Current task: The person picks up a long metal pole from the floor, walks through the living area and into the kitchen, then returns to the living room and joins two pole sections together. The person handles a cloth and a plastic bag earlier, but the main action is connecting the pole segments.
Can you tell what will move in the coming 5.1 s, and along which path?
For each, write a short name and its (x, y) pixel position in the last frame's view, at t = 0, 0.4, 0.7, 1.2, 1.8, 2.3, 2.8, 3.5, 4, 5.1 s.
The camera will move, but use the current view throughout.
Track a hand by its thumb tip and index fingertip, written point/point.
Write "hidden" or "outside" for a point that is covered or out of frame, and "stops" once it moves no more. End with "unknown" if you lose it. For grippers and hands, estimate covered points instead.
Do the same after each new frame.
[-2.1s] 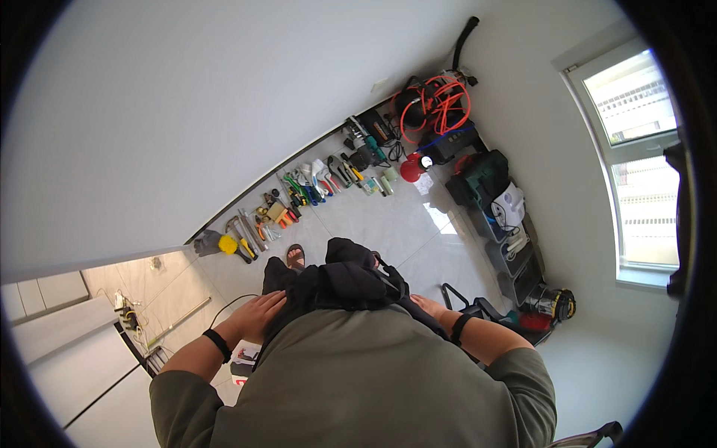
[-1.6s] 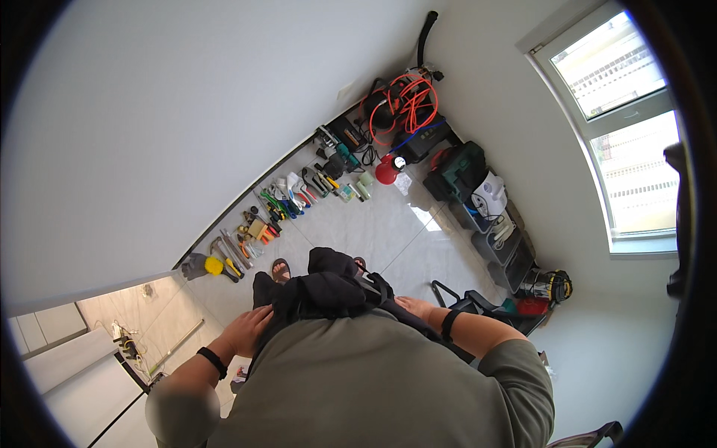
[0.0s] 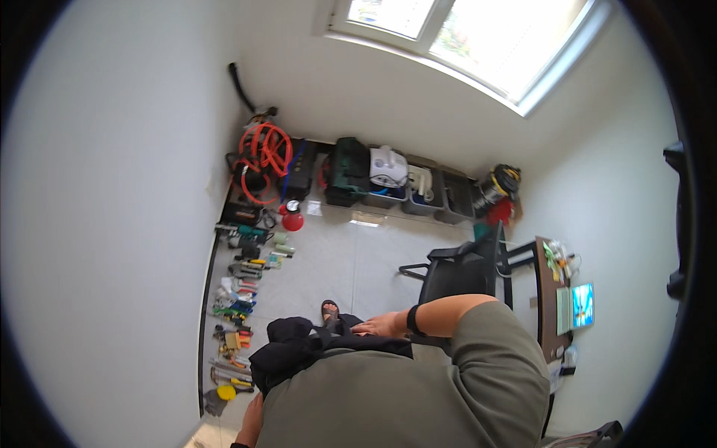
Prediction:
left hand: (273, 410)/(265, 391) (263, 402)/(258, 385) (266, 407)/(265, 387) (273, 370)/(273, 354) (308, 294)/(313, 280) (310, 218)/(333, 210) (309, 205)/(328, 199) (370, 178)/(370, 178) (359, 165)/(369, 161) (350, 154)/(376, 147)
right hand: (367, 341)/(352, 334) (380, 355)/(357, 346) (383, 369)/(366, 357) (396, 356)/(378, 341) (409, 323)/(404, 330) (400, 280)/(401, 286) (410, 250)/(410, 253) (433, 225)/(428, 225) (438, 216)/(432, 216) (434, 190)/(429, 191)

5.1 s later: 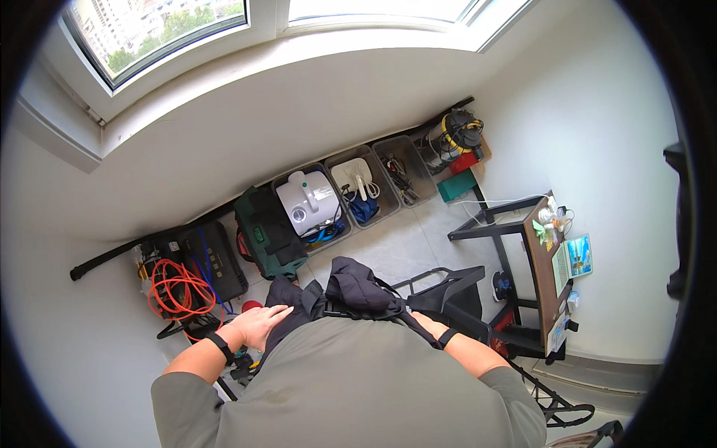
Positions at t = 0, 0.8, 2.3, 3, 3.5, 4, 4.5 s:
left hand: (273, 348)/(293, 310) (251, 331)/(280, 310) (305, 340)/(326, 321) (343, 297)/(346, 282) (351, 304)/(355, 293) (346, 333)/(348, 326) (368, 347)/(369, 345)
right hand: (397, 333)/(389, 320) (386, 348)/(384, 343) (380, 391)/(386, 385) (358, 401)/(362, 400) (333, 408)/(334, 408) (328, 418)/(329, 418) (328, 427)/(325, 425)

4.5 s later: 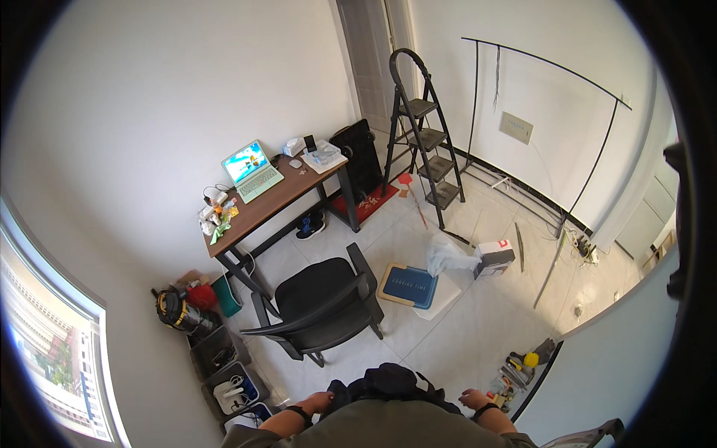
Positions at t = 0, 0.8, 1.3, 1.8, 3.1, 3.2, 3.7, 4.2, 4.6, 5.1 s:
light green cloth: (220, 232) (220, 232) (220, 232) (220, 232) (229, 234) (224, 232) (211, 227) (204, 233) (206, 236) (208, 238)
left hand: (331, 403)/(332, 399) (303, 409)/(301, 403) (258, 365)/(258, 361) (225, 316)/(222, 306) (223, 226)/(225, 229) (220, 223)/(223, 225) (216, 218)/(217, 219) (210, 221)/(213, 224) (207, 224)/(209, 227) (209, 221)/(216, 226)
right hand: (458, 399)/(462, 397) (437, 394)/(441, 388) (395, 394)/(403, 390) (360, 395)/(368, 391) (313, 418)/(316, 418) (316, 418)/(319, 418) (250, 300)/(261, 288) (209, 242)/(215, 237) (215, 239)/(220, 243) (224, 239)/(224, 239)

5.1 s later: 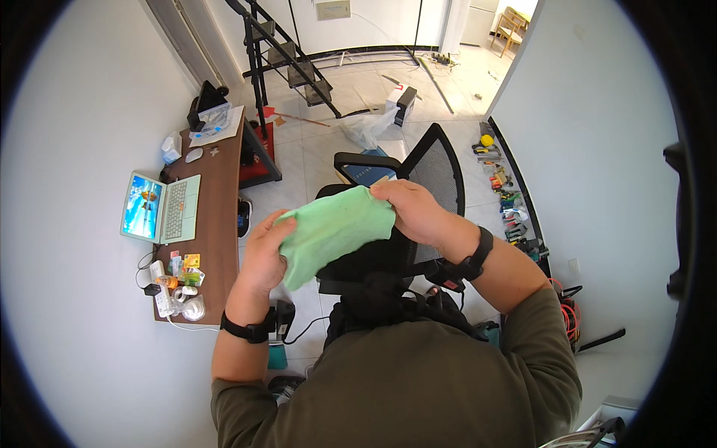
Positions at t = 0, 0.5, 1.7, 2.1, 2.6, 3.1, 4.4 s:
light green cloth: (334, 230) (344, 232) (216, 284) (213, 290) stops
left hand: (291, 219)/(302, 215) (311, 234)/(317, 227) (219, 284)/(213, 282) (276, 309)/(262, 304) (343, 333)/(340, 331) (366, 332)/(359, 333) (442, 244)/(438, 250)
right hand: (373, 187)/(358, 198) (370, 198)/(361, 207) (461, 222)/(464, 200) (460, 224)/(461, 201) (452, 230)/(455, 207) (471, 232)/(476, 208) (506, 184)/(505, 185)

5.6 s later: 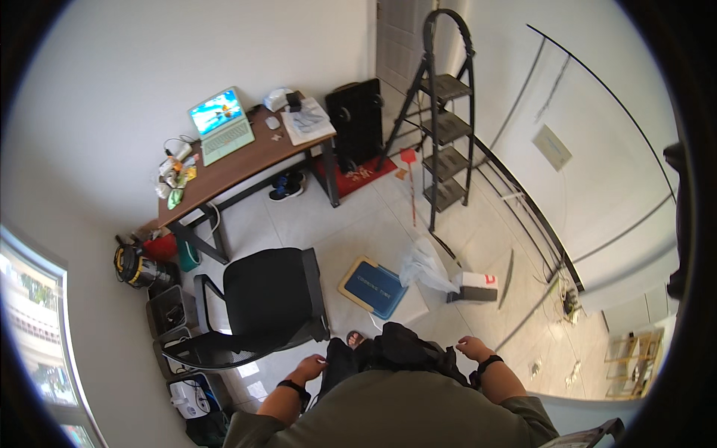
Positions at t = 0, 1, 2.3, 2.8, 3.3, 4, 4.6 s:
left hand: (327, 365)/(323, 361) (356, 361)/(352, 356) (359, 359)/(355, 353) (450, 316)/(446, 313) (509, 297)/(505, 294) (554, 294)/(550, 291) (591, 314)/(589, 312)
right hand: (456, 347)/(460, 344) (463, 311)/(465, 310) (490, 371)/(488, 374) (511, 400)/(508, 404) (535, 393)/(532, 397) (573, 371)/(568, 374) (572, 386)/(566, 390)

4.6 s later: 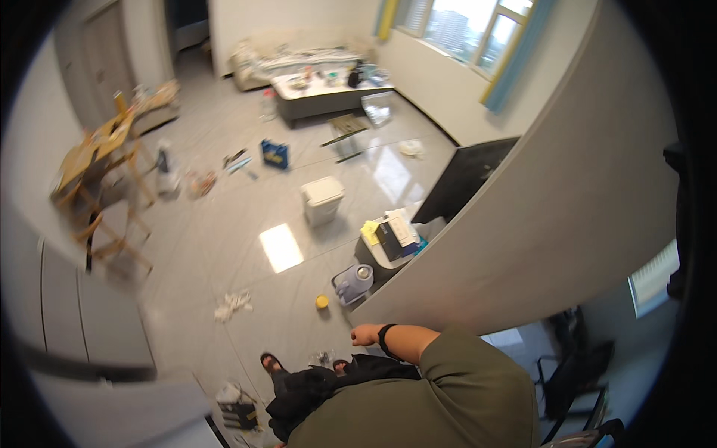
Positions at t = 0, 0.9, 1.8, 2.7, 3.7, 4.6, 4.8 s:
long metal pole with green tip: (323, 429) (323, 429) (323, 429) (344, 413) (370, 422) (248, 178) (256, 191)
left hand: (281, 430)/(280, 431) (267, 323)/(268, 321) (336, 370)/(344, 362) (326, 352)/(342, 335) (287, 328)/(288, 320) (189, 236)/(184, 212) (186, 221)/(181, 220)
right hand: (354, 345)/(354, 340) (368, 424)/(366, 429) (348, 441)/(349, 442) (360, 409)/(358, 411) (359, 416)/(366, 418) (316, 143)/(303, 154) (325, 125)/(312, 136)

